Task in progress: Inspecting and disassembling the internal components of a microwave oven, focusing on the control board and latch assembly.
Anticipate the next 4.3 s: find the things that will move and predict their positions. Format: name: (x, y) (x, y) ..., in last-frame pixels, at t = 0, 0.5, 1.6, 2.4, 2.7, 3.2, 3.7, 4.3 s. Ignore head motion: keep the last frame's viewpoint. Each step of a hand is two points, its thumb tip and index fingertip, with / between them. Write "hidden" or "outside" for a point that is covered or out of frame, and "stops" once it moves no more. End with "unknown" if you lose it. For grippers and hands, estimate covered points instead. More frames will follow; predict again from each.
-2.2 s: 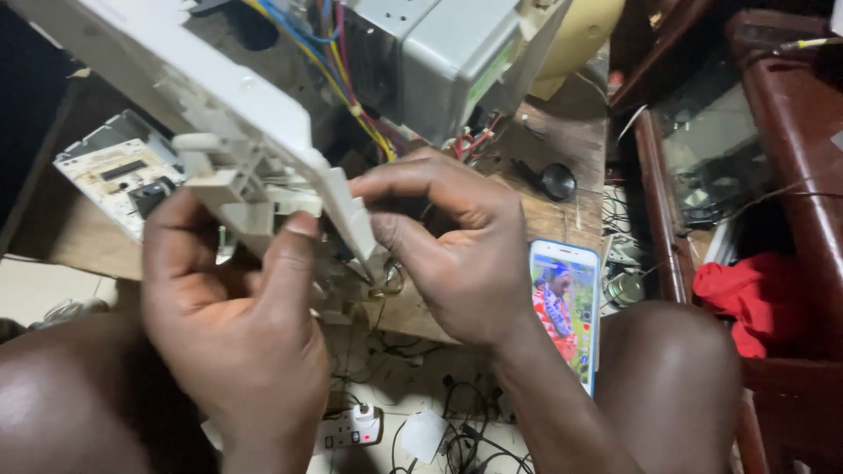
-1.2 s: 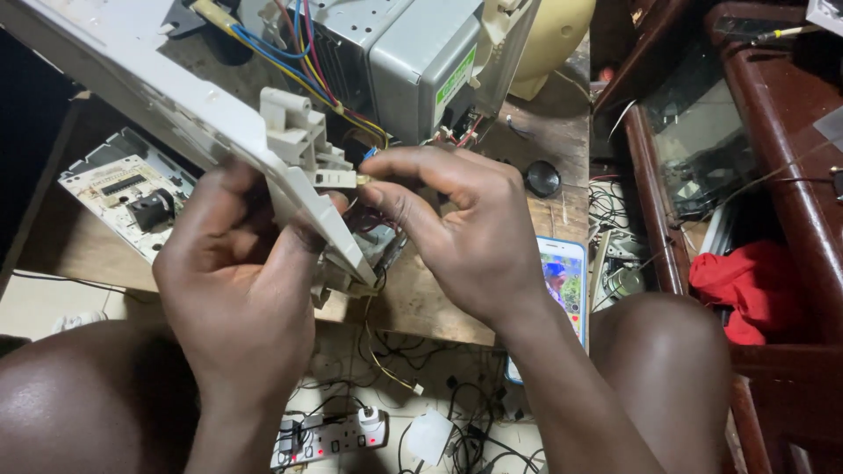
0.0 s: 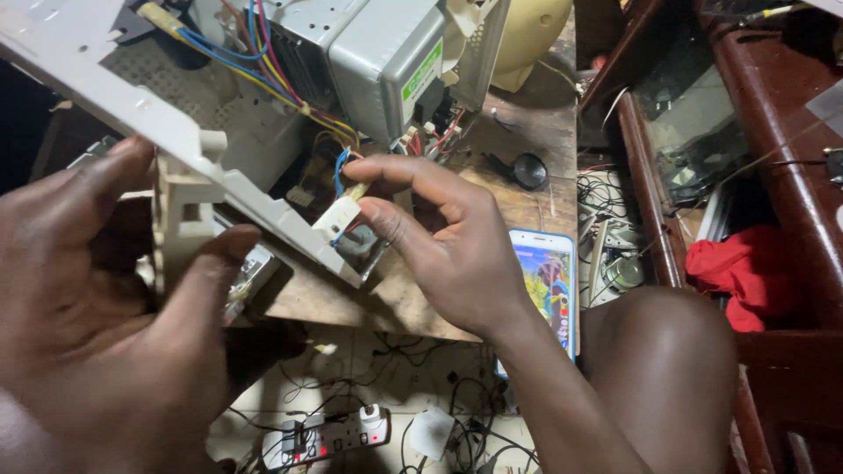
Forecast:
white plastic latch bracket: (187, 217) (119, 238) (336, 145) (429, 164) (433, 175) (424, 179) (452, 179) (493, 170)
white microswitch: (337, 217) (339, 222) (356, 220) (364, 170) (366, 173) (358, 177) (374, 178) (421, 169)
left hand: (239, 239)/(123, 150) (187, 267)/(75, 196) (243, 204)/(295, 150) (349, 236)/(332, 205) (366, 272)/(330, 259) (353, 280)/(342, 256) (271, 267)/(277, 251) (381, 286)/(372, 257)
right hand: (364, 215)/(351, 177) (377, 232)/(376, 160) (382, 247)/(361, 168) (388, 230)/(384, 183) (390, 234)/(391, 196) (375, 236)/(392, 187) (423, 215)/(411, 190) (499, 191)/(487, 151)

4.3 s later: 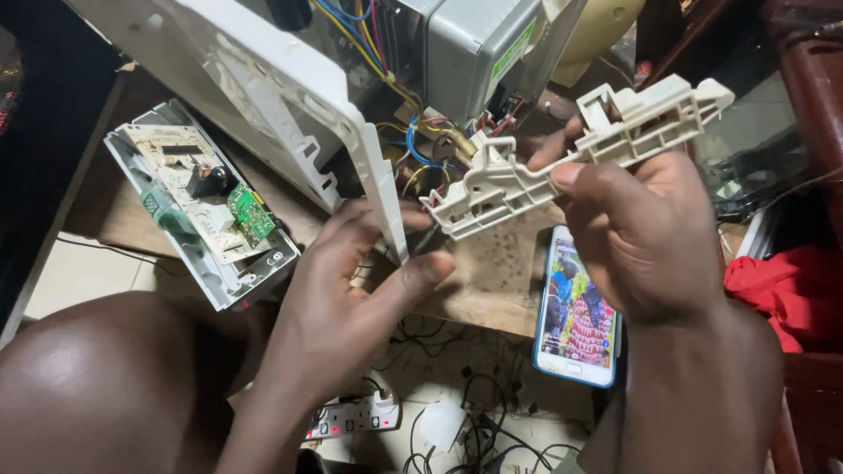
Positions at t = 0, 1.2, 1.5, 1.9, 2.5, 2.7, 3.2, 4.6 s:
white plastic latch bracket: (566, 158) (590, 170) (498, 181) (464, 189) (418, 206) (415, 205) (407, 159) (408, 198)
white microswitch: (490, 151) (457, 159) (402, 143) (447, 136) (453, 154) (466, 146) (468, 137) (443, 167)
left hand: (444, 266)/(428, 238) (449, 242)/(434, 155) (428, 221)/(391, 137) (477, 243)/(424, 137) (435, 230)/(429, 154) (434, 217)/(406, 149) (429, 185)/(376, 125) (434, 246)/(390, 160)
right hand: (571, 181)/(561, 138) (553, 218)/(554, 169) (474, 231)/(488, 209) (456, 269)/(476, 185) (471, 177)/(448, 129) (467, 166)/(473, 140) (464, 161)/(481, 131) (472, 191)/(462, 163)

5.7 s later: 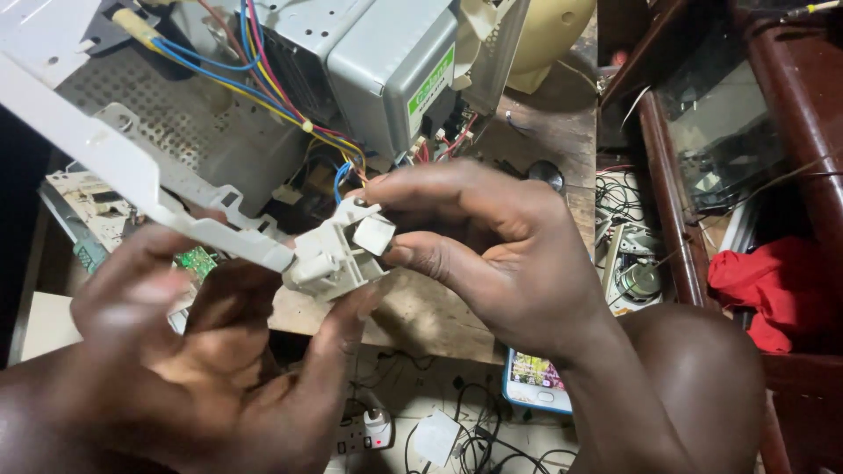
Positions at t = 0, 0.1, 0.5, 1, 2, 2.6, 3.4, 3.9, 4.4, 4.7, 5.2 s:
white plastic latch bracket: (332, 257) (334, 254) (342, 268) (403, 281) (252, 344) (290, 346) (314, 331) (319, 340) (318, 328) (329, 318) (346, 305)
white microswitch: (374, 236) (375, 234) (377, 243) (403, 181) (360, 220) (360, 228) (349, 239) (351, 254) (354, 265) (357, 267) (368, 264)
left hand: (245, 249)/(284, 221) (372, 286)/(282, 268) (362, 296)/(278, 295) (417, 304)/(368, 320) (155, 382)/(60, 278) (202, 379)/(125, 279) (263, 412)/(190, 348) (302, 412)/(194, 362) (282, 397)/(225, 372) (302, 372)/(230, 322) (348, 344)/(282, 292)
right hand: (397, 255)/(376, 198) (399, 253)/(374, 197) (403, 257)/(386, 230) (421, 200)/(408, 175) (386, 235)/(373, 199) (382, 241)/(371, 213) (373, 254)/(373, 236) (385, 267)/(377, 252) (384, 275)/(377, 260) (385, 279)/(370, 259) (388, 273)/(366, 253)

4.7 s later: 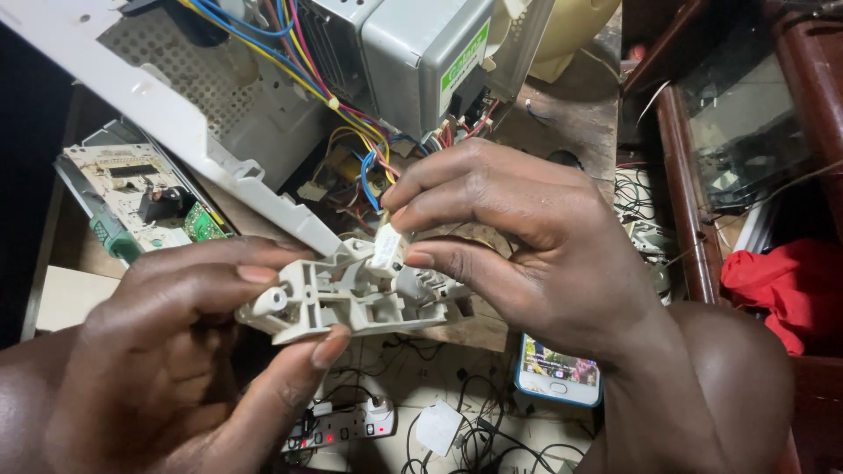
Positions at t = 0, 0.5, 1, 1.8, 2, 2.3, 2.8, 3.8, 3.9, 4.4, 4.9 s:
white plastic latch bracket: (353, 300) (374, 286) (372, 280) (357, 275) (361, 281) (361, 278) (361, 275) (392, 291) (387, 288) (380, 284) (377, 284)
white microswitch: (387, 248) (399, 244) (412, 240) (403, 243) (400, 251) (395, 256) (392, 245) (405, 232) (411, 230) (405, 232) (406, 242)
left hand: (324, 354)/(254, 299) (373, 327)/(311, 270) (375, 314)/(296, 263) (369, 315)/(270, 271) (389, 310)/(308, 293) (383, 310)/(299, 281) (385, 311)/(310, 290) (405, 331)/(330, 305) (399, 330)/(323, 309) (393, 324)/(313, 309) (391, 324)/(308, 308)
right hand: (415, 261)/(402, 240) (419, 255)/(398, 233) (434, 268)/(409, 222) (424, 285)/(415, 230) (416, 287)/(411, 244) (423, 272)/(401, 239) (414, 265)/(405, 229) (425, 235)/(427, 198) (423, 236)/(426, 191) (419, 237)/(425, 185) (426, 240)/(420, 210)

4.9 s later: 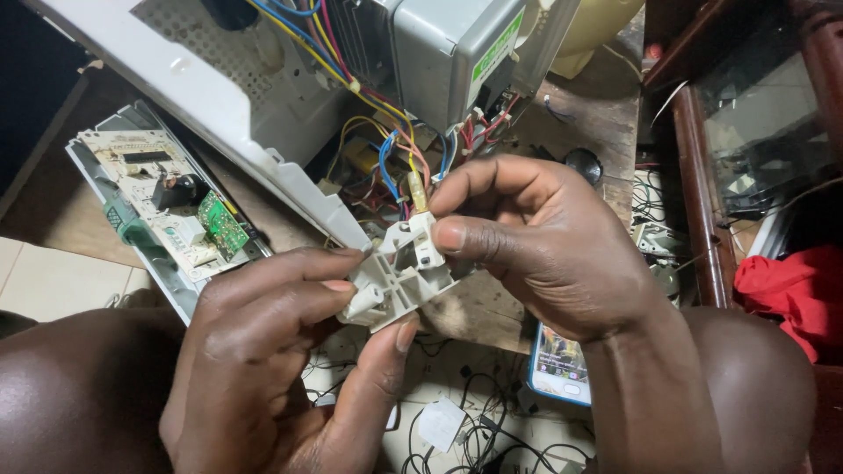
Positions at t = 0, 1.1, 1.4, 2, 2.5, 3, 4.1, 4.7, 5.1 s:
white plastic latch bracket: (399, 283) (391, 280) (390, 283) (396, 280) (395, 286) (396, 332) (311, 340) (338, 320) (340, 319)
white microswitch: (425, 241) (420, 233) (416, 242) (417, 233) (413, 240) (448, 210) (468, 185) (426, 212) (426, 212)
left hand: (411, 325)/(330, 306) (397, 321)/(332, 288) (400, 318)/(341, 296) (411, 320)/(342, 309) (419, 327)/(343, 319) (388, 360)/(311, 316) (273, 284)/(304, 218) (301, 272)/(333, 196) (294, 266)/(324, 199)
right hand: (448, 240)/(440, 209) (439, 256)/(432, 206) (440, 260)/(441, 222) (438, 254)/(436, 209) (431, 263)/(433, 222) (497, 226)/(470, 176) (488, 208)/(477, 173) (467, 199)/(463, 162) (485, 212)/(480, 157)

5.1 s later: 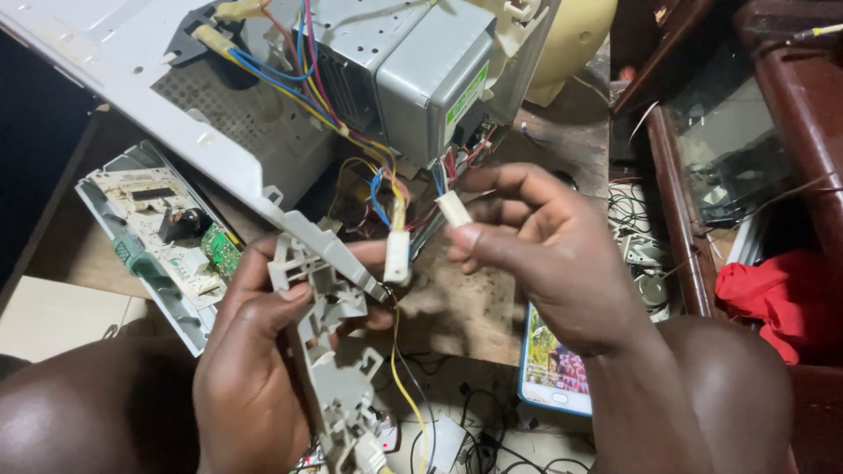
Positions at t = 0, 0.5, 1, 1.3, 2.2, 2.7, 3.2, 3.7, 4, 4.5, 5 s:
white plastic latch bracket: (336, 349) (331, 347) (312, 393) (387, 338) (397, 329) (398, 328) (406, 345) (403, 345) (406, 345) (408, 342) (388, 348)
black microswitch: hidden (474, 263) (434, 309) (428, 311) (437, 292) (423, 298) (435, 299) (439, 300) (446, 302) (432, 299) (418, 293)
white wire connector plug: (453, 209) (457, 191) stops
left hand: (293, 301)/(320, 239) (290, 290)/(311, 234) (298, 390)/(254, 313) (393, 370)/(357, 314) (417, 360)/(354, 315) (405, 353)/(354, 307) (394, 343)/(345, 303) (412, 345)/(359, 298) (431, 359)/(367, 309) (447, 375)/(378, 327) (432, 386)/(358, 336)
right hand: (467, 245)/(462, 193) (478, 238)/(460, 223) (451, 300)/(446, 254) (456, 302)/(447, 262) (456, 305)/(436, 232) (441, 305)/(441, 250) (437, 279)/(450, 244) (451, 283)/(440, 254) (434, 284)/(442, 254) (446, 277)/(453, 253) (446, 275)/(456, 257)

